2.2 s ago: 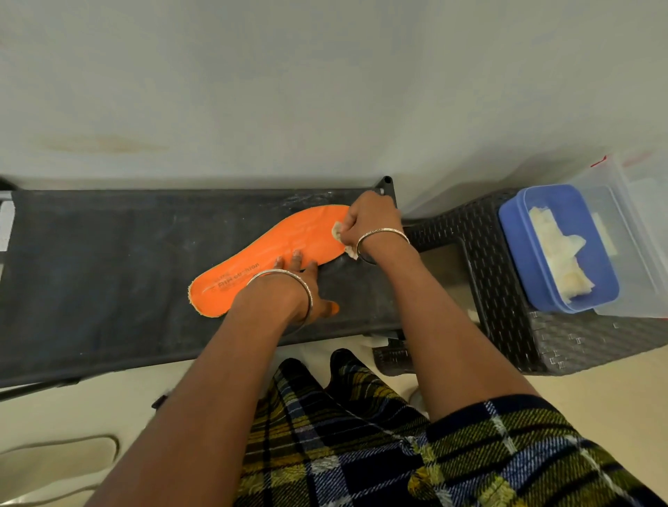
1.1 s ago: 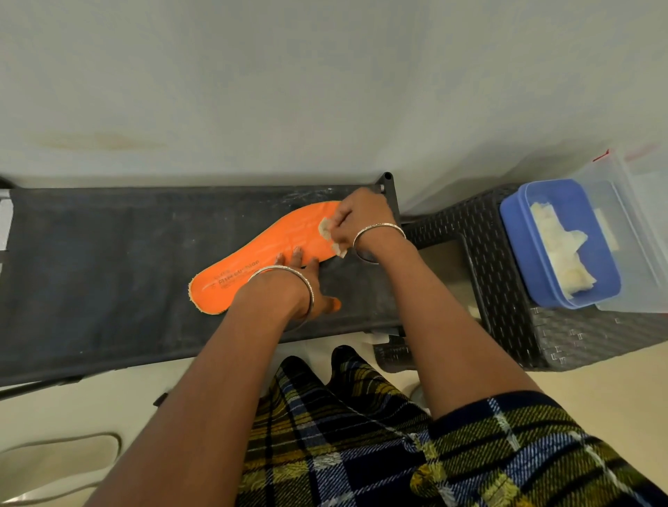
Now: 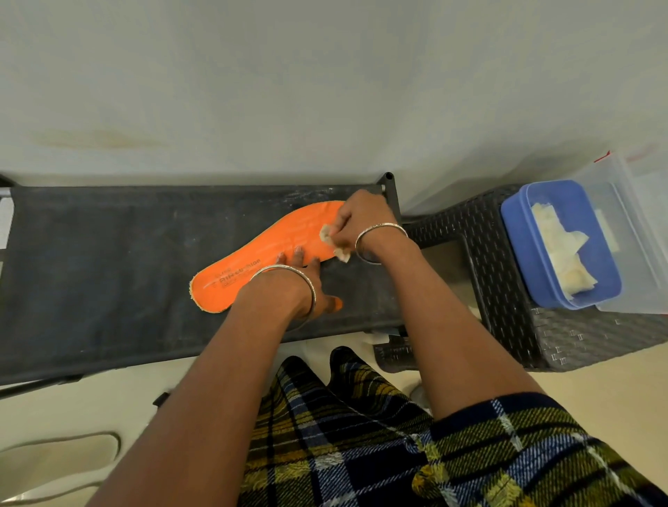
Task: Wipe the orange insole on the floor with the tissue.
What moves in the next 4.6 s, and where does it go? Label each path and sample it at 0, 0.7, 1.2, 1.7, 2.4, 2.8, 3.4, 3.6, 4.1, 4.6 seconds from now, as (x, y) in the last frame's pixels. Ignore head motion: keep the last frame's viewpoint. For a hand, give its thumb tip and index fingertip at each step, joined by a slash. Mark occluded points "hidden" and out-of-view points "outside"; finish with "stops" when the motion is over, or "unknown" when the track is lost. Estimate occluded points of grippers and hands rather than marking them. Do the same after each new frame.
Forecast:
small crumpled white tissue: (331, 239) (340, 237) (339, 244) (346, 223) (346, 226) (351, 222) (334, 249) (349, 228) (335, 248) (349, 224)
right hand: (336, 236)/(338, 234) (342, 227)/(351, 221) (333, 236)/(349, 229) (351, 211)/(366, 205) (344, 221)/(355, 218) (352, 216)/(363, 214) (339, 245)/(340, 244) (348, 224)/(356, 219) (334, 244)/(343, 236) (350, 213)/(366, 205)

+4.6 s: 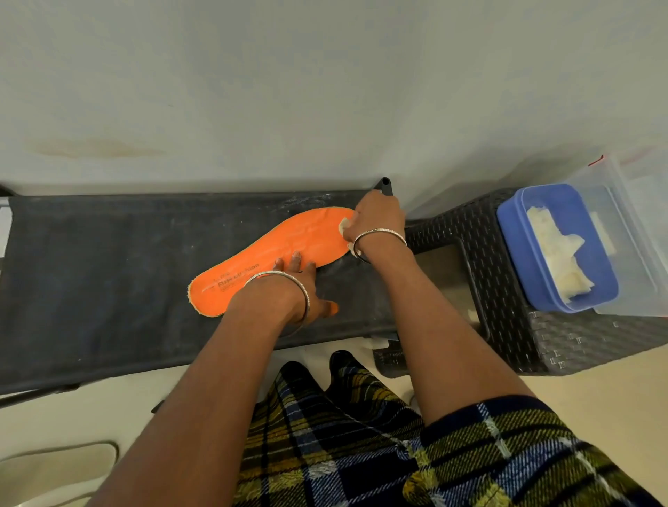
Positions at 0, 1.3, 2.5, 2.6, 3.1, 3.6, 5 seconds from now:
small crumpled white tissue: (345, 230) (333, 260) (328, 247) (340, 221) (323, 254) (329, 238) (324, 254)
right hand: (347, 219)/(363, 211) (334, 257)/(342, 249) (329, 241)/(335, 240) (345, 217)/(344, 219) (330, 253)/(327, 250) (332, 233)/(333, 235) (329, 250)/(329, 247)

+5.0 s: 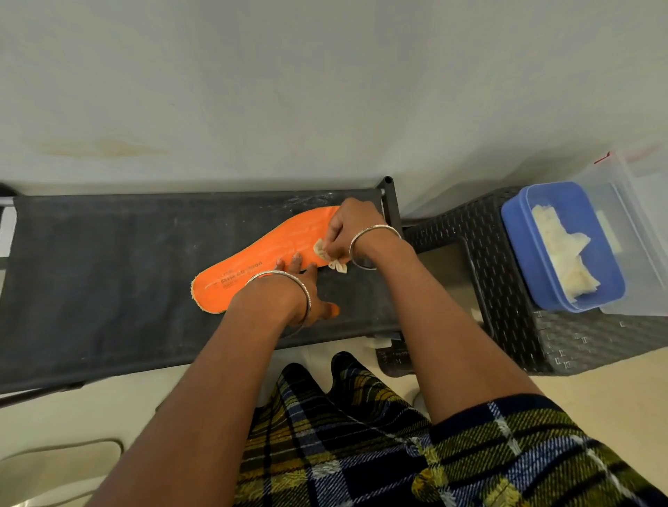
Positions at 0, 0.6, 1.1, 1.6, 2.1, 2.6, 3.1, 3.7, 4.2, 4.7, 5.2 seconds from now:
small crumpled white tissue: (326, 253) (336, 227) (335, 229) (326, 253) (337, 225) (332, 228) (322, 251) (335, 229) (332, 242) (328, 255) (334, 231)
right hand: (331, 249)/(331, 245) (343, 222)/(338, 224) (340, 228)/(336, 231) (335, 251)/(329, 252) (338, 221)/(338, 224) (338, 230)/(332, 231) (331, 248)/(324, 249) (339, 223)/(338, 225) (335, 239)/(335, 239) (326, 253)/(335, 246) (333, 229)/(340, 225)

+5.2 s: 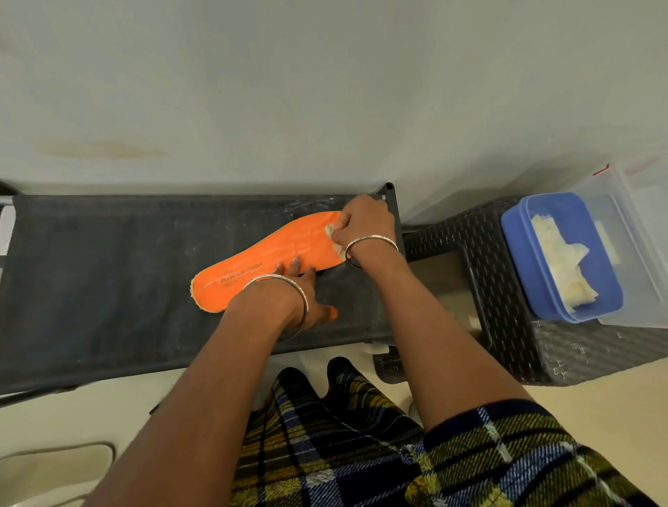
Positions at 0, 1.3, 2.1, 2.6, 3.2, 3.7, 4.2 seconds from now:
small crumpled white tissue: (333, 236) (321, 230) (353, 199) (323, 215) (334, 220) (322, 219) (303, 232)
right hand: (332, 234)/(339, 231) (326, 228)/(322, 229) (357, 198)/(354, 180) (335, 227)/(338, 223) (348, 220)/(338, 218) (334, 224)/(324, 222) (317, 233)/(309, 234)

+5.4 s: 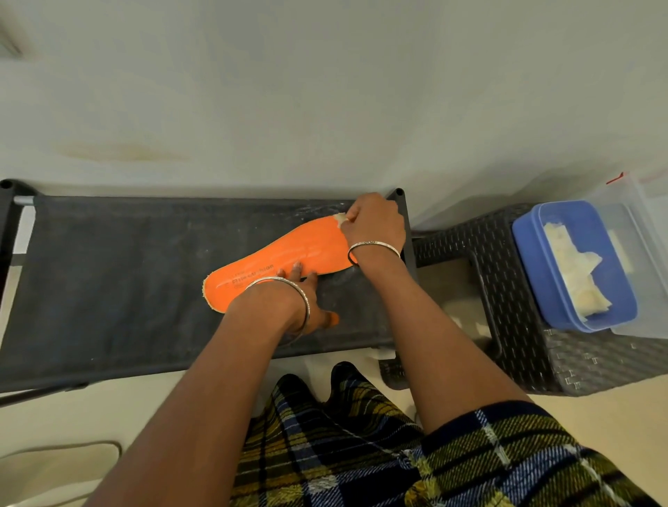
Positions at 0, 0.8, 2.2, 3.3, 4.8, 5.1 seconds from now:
small crumpled white tissue: (341, 220) (320, 220) (321, 227) (323, 237) (321, 270) (320, 248)
right hand: (351, 222)/(346, 216) (329, 220)/(327, 221) (320, 224)/(324, 227) (327, 234)/(326, 236) (322, 267)/(321, 264) (323, 247)/(322, 244)

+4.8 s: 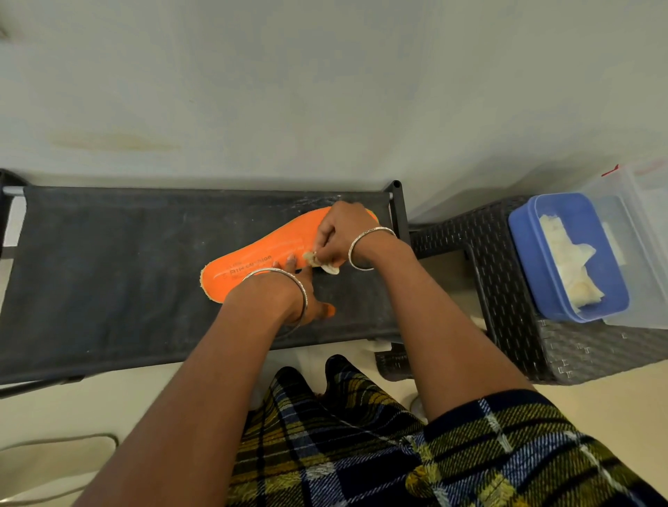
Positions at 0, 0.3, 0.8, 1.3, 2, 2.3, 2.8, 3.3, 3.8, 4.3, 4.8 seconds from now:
small crumpled white tissue: (318, 261) (318, 239) (312, 256) (318, 229) (308, 245) (305, 260) (325, 246) (342, 234) (343, 245) (334, 249) (305, 254)
right hand: (319, 259)/(319, 256) (321, 239)/(320, 236) (316, 249)/(312, 248) (317, 227)/(319, 227) (313, 239)/(311, 240) (315, 254)/(309, 254) (328, 242)/(328, 241) (339, 228)/(354, 217) (337, 236)/(357, 220) (327, 241)/(342, 225) (315, 251)/(311, 249)

